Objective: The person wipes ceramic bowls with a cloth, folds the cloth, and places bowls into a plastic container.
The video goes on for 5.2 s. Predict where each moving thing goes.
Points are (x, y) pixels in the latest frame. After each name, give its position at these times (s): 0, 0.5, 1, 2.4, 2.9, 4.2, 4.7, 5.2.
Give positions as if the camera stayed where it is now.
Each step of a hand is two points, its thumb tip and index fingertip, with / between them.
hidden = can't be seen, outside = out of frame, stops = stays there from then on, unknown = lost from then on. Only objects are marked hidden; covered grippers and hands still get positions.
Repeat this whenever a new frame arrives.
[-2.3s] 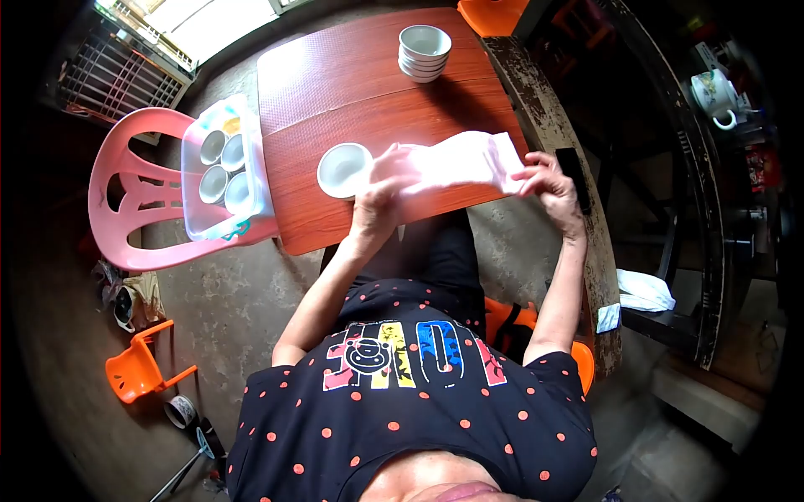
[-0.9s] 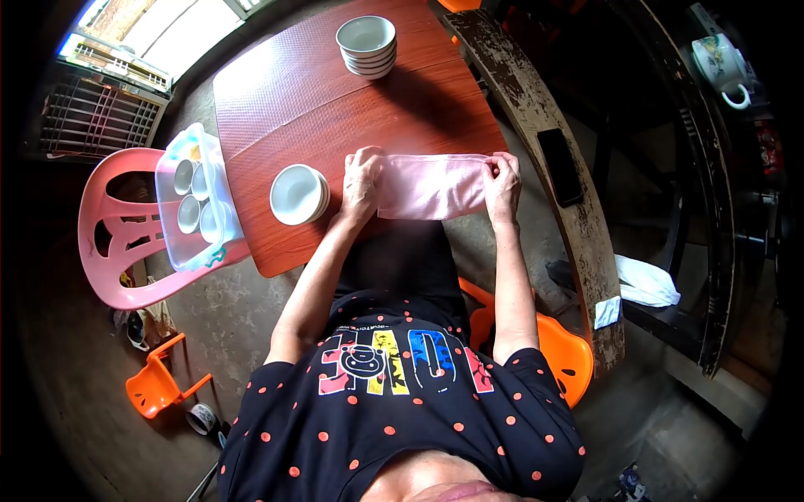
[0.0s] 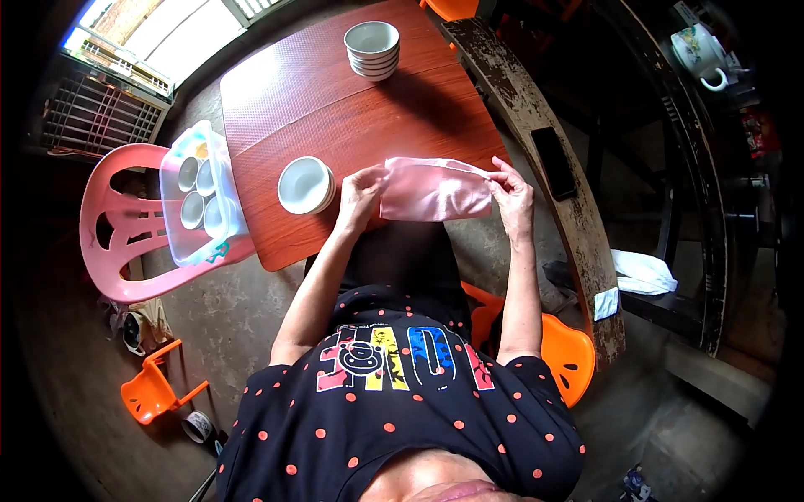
pink cloth: (435, 191) (433, 189) (438, 183) (389, 220) (376, 220) (427, 154) stops
left hand: (387, 179)/(388, 175) (396, 169)/(393, 165) (389, 172)/(391, 165) (303, 224)/(306, 218) (285, 209)/(280, 196) (422, 149)/(441, 129) (455, 157)/(464, 134) (456, 172)/(463, 134)
right hand: (487, 182)/(488, 176) (485, 183)/(487, 180) (502, 184)/(502, 177) (514, 191)/(510, 180) (493, 212)/(499, 203) (459, 117)/(464, 113) (461, 165)/(460, 159) (481, 170)/(488, 164)

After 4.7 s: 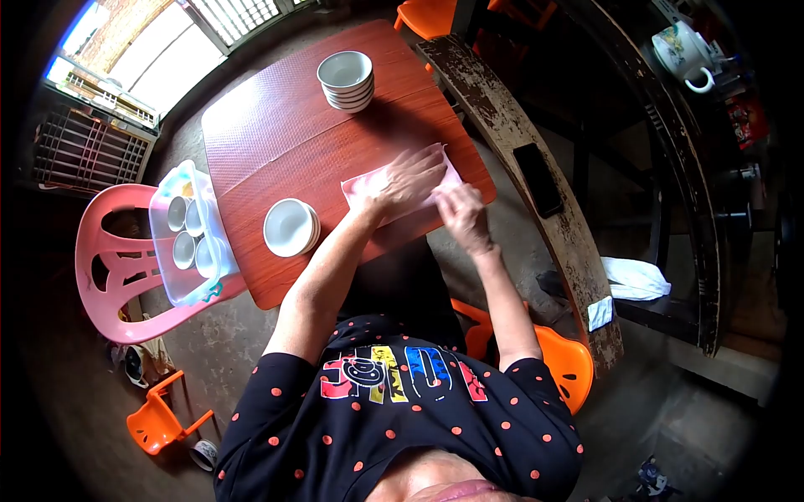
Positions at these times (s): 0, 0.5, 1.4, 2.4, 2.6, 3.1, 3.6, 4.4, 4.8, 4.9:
pink cloth: (404, 191) (410, 189) (408, 186) (407, 196) (416, 191) (405, 189) (385, 223) (373, 224) (373, 233) (373, 232)
left hand: (436, 188)/(444, 163) (438, 203)/(443, 163) (440, 203)/(445, 164) (435, 203)/(445, 163) (420, 183)/(416, 149) (351, 186)/(344, 183) (386, 215)/(386, 208) (375, 223)/(376, 215) (378, 232)/(379, 225) (379, 234)/(378, 227)
right hand: (442, 196)/(441, 190) (463, 197)/(470, 190) (388, 246)/(384, 227) (433, 215)/(429, 203) (462, 171)/(465, 161) (440, 151)/(448, 148) (396, 212)/(401, 208) (390, 226)/(390, 219) stops

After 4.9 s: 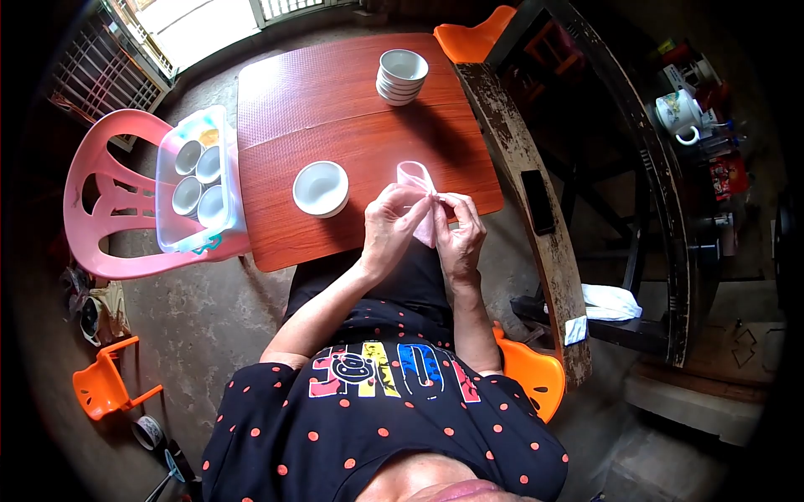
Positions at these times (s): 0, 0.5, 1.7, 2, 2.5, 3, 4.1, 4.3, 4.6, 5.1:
pink cloth: (421, 201) (426, 209) (428, 221) (412, 214) (431, 224) (404, 223) (376, 277) (341, 307) (333, 310) (363, 286)
white ceramic bowl: (320, 187) (320, 187) (320, 187) (320, 187) (320, 187) (320, 187) (338, 317) (324, 320) (310, 295) (328, 293)
left hand: (428, 202)/(426, 196) (422, 211)/(413, 178) (408, 219)/(418, 213) (393, 203)/(403, 204) (373, 212)/(360, 185) (342, 215)/(336, 211) (322, 326)/(334, 308) (308, 320)/(328, 299) (274, 293)/(307, 275) (311, 312)/(322, 291)
right hand: (436, 204)/(441, 197) (450, 206)/(455, 200) (466, 209)/(458, 204) (428, 226)/(423, 212) (455, 209)/(444, 201) (413, 214)/(407, 215) (345, 288)/(351, 263) (328, 306)/(322, 282) (332, 323)/(322, 302) (349, 271)/(337, 254)

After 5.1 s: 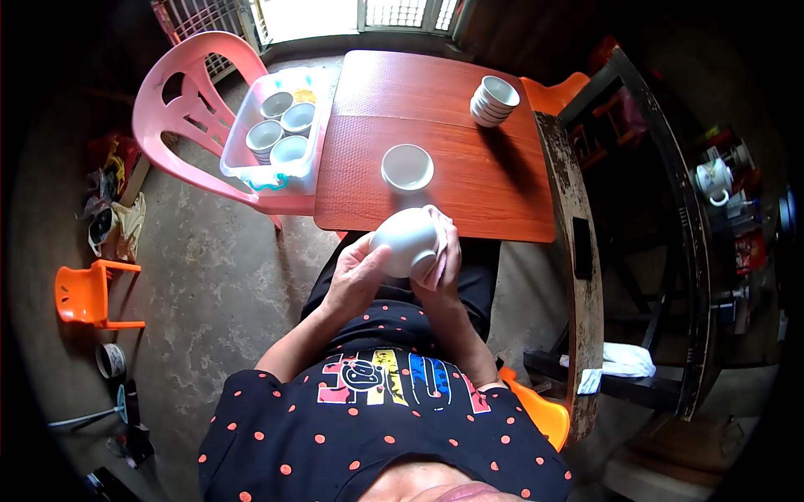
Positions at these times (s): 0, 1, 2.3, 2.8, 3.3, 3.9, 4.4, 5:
pink cloth: (440, 248) (411, 244) (423, 229) (435, 235) (407, 239) (405, 240) (421, 228) (430, 233)
white ceramic bowl: (406, 243) hidden (394, 242) (407, 254) (407, 265) (398, 259) (384, 241) (401, 239)
left hand: (388, 251)/(401, 238) (412, 269)/(413, 267) (378, 244)/(392, 234) (405, 271)/(412, 256) (411, 277)/(418, 257) (371, 253)/(392, 236) (364, 246)/(385, 223) (402, 275)/(404, 247)
right hand: (434, 228)/(422, 213) (408, 238)/(411, 242) (410, 222)/(399, 212) (414, 227)/(408, 221) (409, 235)/(402, 228) (398, 237)/(387, 226) (406, 239)/(412, 211) (436, 212)/(414, 201)

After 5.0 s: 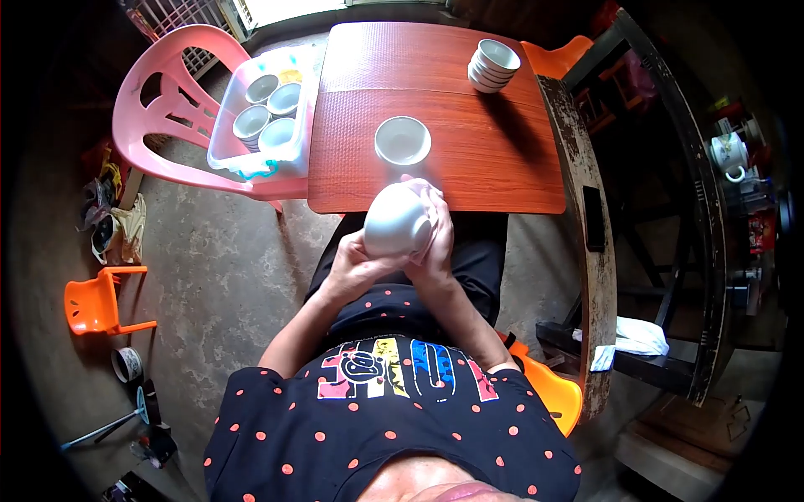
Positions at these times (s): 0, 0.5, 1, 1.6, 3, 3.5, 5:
pink cloth: (428, 213) (438, 216) (430, 210) (454, 216) (418, 197) (438, 207) (380, 246)
white ceramic bowl: (397, 222) (407, 216) (411, 250) (425, 221) (422, 237) (417, 212) (372, 227)
left hand: (399, 261)/(401, 229) (397, 264)/(406, 233) (400, 262)/(414, 237) (413, 257)/(424, 231) (417, 270)/(424, 254) (412, 250)/(421, 233) (351, 199)/(381, 197)
right hand: (434, 190)/(409, 179) (444, 191)/(414, 179) (440, 191)/(405, 196) (466, 195)/(434, 179) (425, 194)/(403, 201) (447, 185)/(414, 181) (372, 270)/(361, 254)

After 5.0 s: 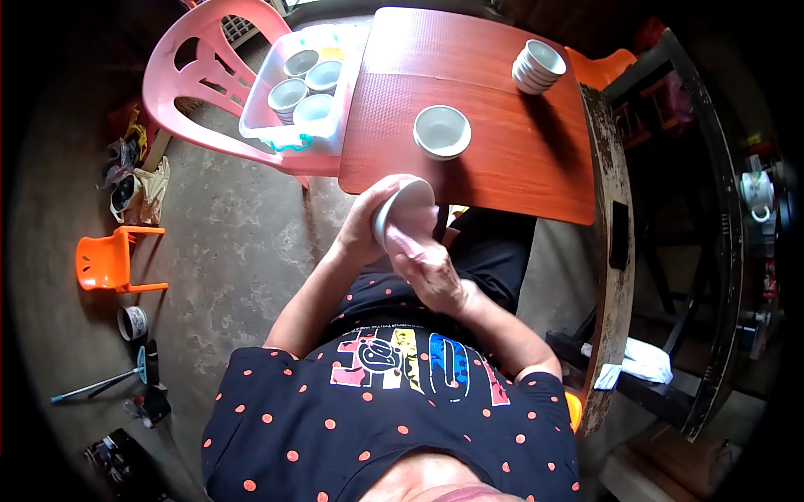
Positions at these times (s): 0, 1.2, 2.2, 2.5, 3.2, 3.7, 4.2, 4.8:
pink cloth: (411, 233) (411, 228) (393, 211) (386, 232) (412, 222) (408, 217) (395, 219) (389, 220)
white ceramic bowl: (404, 213) (405, 200) (372, 203) (379, 214) (380, 205) (390, 181) (382, 192) (369, 212)
left hand: (387, 182)/(417, 184) (383, 175)/(407, 169) (355, 169)/(382, 161) (368, 176)/(399, 189) (368, 200)/(375, 171) (382, 192)/(388, 159) (365, 169)/(390, 164) (362, 174)/(390, 178)
right hand: (400, 257)/(390, 239) (387, 261)/(383, 237) (378, 245)/(365, 221) (375, 260)/(364, 233) (405, 215)/(383, 231) (392, 233)/(387, 225) (379, 238)/(373, 217) (381, 254)/(363, 231)

